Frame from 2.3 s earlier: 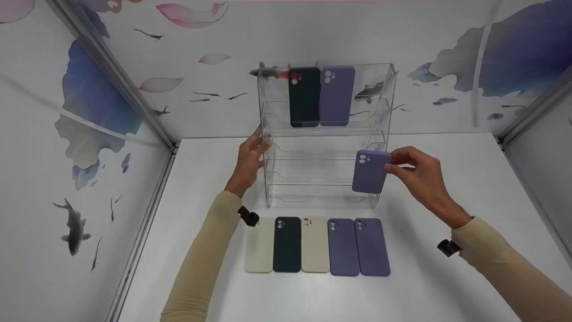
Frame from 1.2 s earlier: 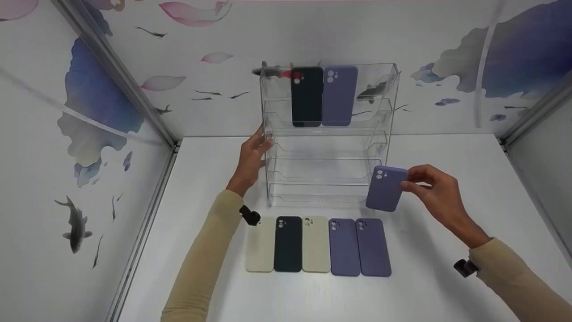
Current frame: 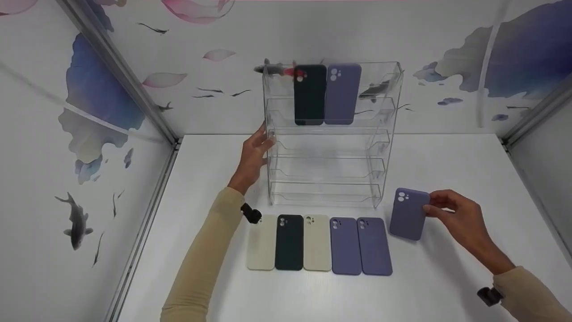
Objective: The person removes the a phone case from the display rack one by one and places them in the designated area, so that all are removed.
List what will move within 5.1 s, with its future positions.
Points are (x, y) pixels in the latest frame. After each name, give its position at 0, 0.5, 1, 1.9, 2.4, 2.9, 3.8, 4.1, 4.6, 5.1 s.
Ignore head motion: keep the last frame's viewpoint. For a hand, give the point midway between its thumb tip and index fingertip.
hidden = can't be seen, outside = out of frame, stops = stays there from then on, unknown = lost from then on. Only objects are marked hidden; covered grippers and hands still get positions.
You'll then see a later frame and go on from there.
purple phone case: (409, 214) (408, 226) (406, 236) (404, 245) stops
right hand: (428, 203) (426, 212) (422, 218) (414, 225) (413, 226) (414, 225) (421, 194) (422, 181) (419, 157) (412, 139)

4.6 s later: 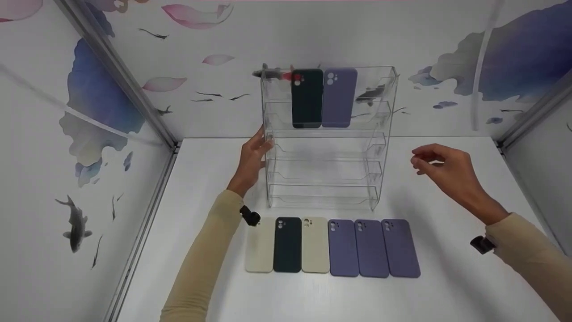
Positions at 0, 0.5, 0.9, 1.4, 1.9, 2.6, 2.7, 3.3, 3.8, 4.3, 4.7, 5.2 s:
purple phone case: (339, 98) (339, 98) (339, 98) (339, 98) (339, 98) (339, 98) (339, 98) (339, 98) (339, 99) (338, 101) (347, 93) (358, 101)
right hand: (415, 160) (407, 141) (399, 130) (389, 122) (384, 114) (370, 104) (368, 102) (357, 98) (357, 95) (355, 100) (364, 96) (377, 103)

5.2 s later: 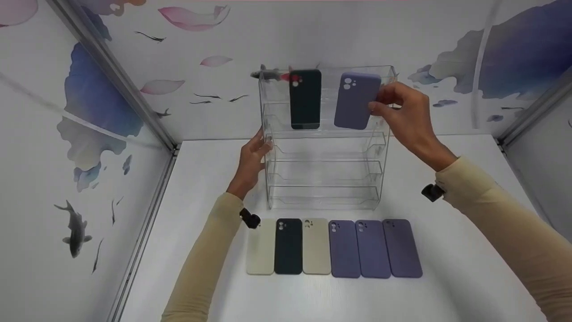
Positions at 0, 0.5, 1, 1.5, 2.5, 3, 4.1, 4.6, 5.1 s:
purple phone case: (357, 101) (368, 115) (373, 125) (380, 136) (400, 150) (407, 161) (427, 185) (433, 204) (434, 212)
right hand: (376, 103) (387, 117) (391, 126) (398, 139) (420, 152) (424, 161) (444, 186) (451, 205) (452, 212)

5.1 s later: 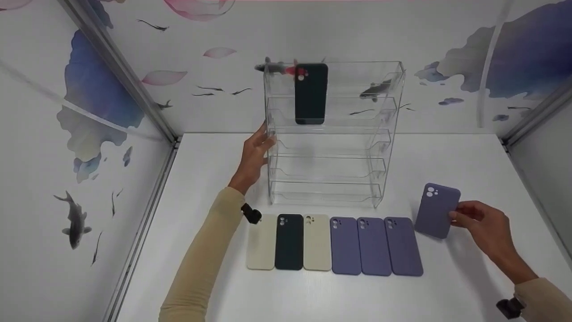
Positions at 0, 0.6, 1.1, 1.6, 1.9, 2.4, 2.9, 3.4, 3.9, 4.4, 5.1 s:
purple phone case: (437, 211) (437, 222) (433, 237) (433, 244) stops
right hand: (455, 211) (454, 218) (446, 229) (445, 236) (446, 238) (446, 238) (444, 237) (449, 218) (446, 201) (443, 179) (429, 163)

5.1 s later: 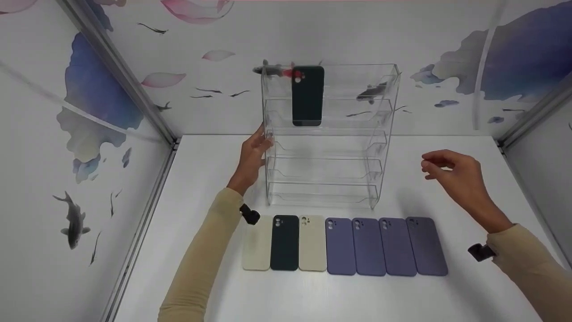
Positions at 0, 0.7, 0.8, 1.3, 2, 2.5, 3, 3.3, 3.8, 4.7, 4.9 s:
dark green phone case: (307, 96) (307, 96) (307, 96) (307, 96) (307, 96) (307, 96) (307, 96) (307, 96) (308, 98) (337, 92) (343, 96)
right hand: (424, 164) (406, 144) (402, 140) (380, 126) (353, 115) (335, 109) (324, 109) (325, 108) (323, 110) (349, 110) (355, 113)

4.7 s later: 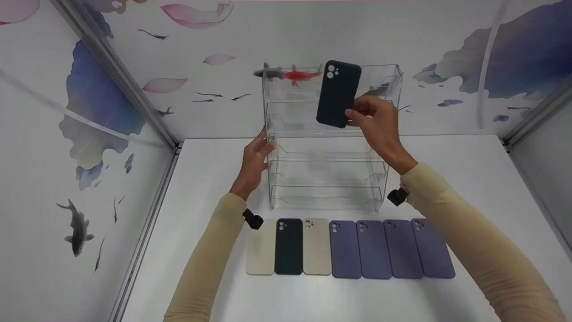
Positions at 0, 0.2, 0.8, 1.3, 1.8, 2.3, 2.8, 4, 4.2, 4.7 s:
dark green phone case: (339, 94) (345, 98) (364, 108) (381, 123) (398, 135) (409, 149) (421, 156) (417, 181) (416, 184) (418, 190)
right hand: (351, 112) (358, 115) (379, 124) (396, 137) (413, 150) (423, 162) (433, 168) (432, 190) (432, 192) (432, 199)

